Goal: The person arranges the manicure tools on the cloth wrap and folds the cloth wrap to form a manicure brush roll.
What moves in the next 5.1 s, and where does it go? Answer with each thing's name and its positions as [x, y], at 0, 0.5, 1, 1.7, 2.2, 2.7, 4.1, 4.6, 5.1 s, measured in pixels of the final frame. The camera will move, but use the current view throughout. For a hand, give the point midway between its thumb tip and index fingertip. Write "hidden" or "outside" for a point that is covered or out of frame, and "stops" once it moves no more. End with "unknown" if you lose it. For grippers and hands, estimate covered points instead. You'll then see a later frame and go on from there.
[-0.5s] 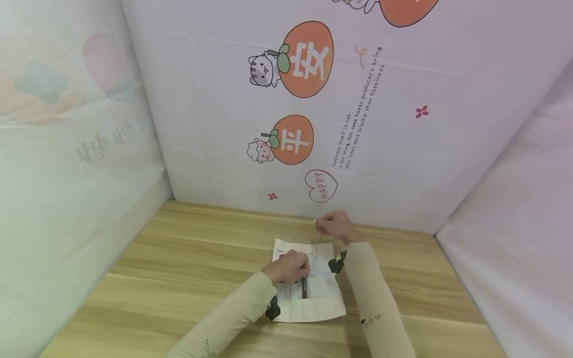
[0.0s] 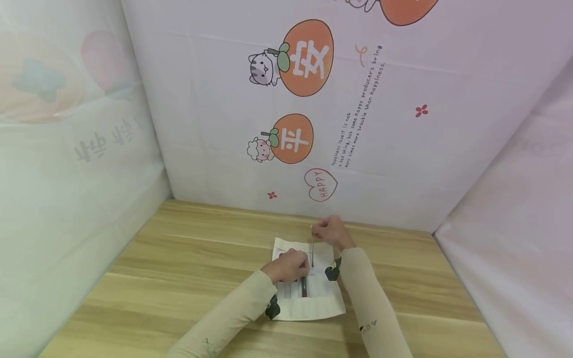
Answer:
thin metal manicure tool: [312, 247] [311, 258] [313, 274] [316, 280] [316, 282] [317, 284] [317, 284] [317, 281] [317, 274]
left hand: [310, 272] [310, 271] [310, 272] [310, 272] [315, 272] [306, 259] [284, 241] [279, 241] [264, 250]
right hand: [319, 232] [318, 243] [320, 254] [320, 262] [321, 269] [338, 264] [344, 314] [347, 308] [355, 293]

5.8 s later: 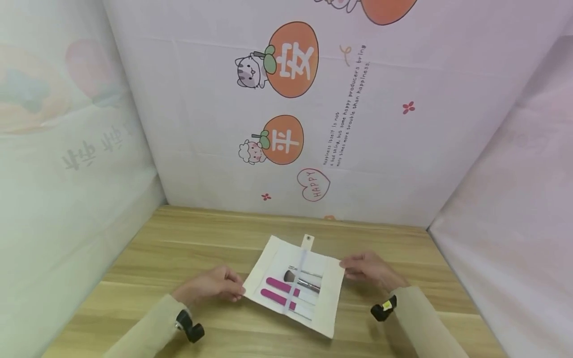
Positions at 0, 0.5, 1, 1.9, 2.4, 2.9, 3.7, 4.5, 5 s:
left hand: [250, 293] [257, 317] [255, 318] [257, 309] [259, 311] [258, 304] [257, 285] [260, 284] [260, 294]
right hand: [347, 264] [339, 256] [335, 257] [344, 311] [336, 324] [338, 311] [334, 284] [335, 288] [334, 297]

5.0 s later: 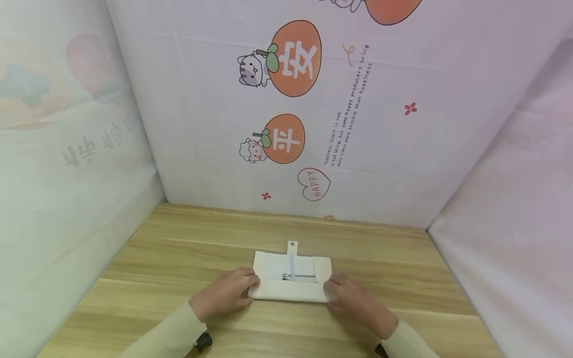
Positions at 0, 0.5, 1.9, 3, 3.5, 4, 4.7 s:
white cloth tool wrap: [292, 277] [292, 275] [293, 266] stops
left hand: [260, 293] [261, 287] [262, 260] [285, 267] stops
right hand: [334, 297] [333, 293] [331, 266] [310, 249] [297, 243] [298, 249] [297, 263]

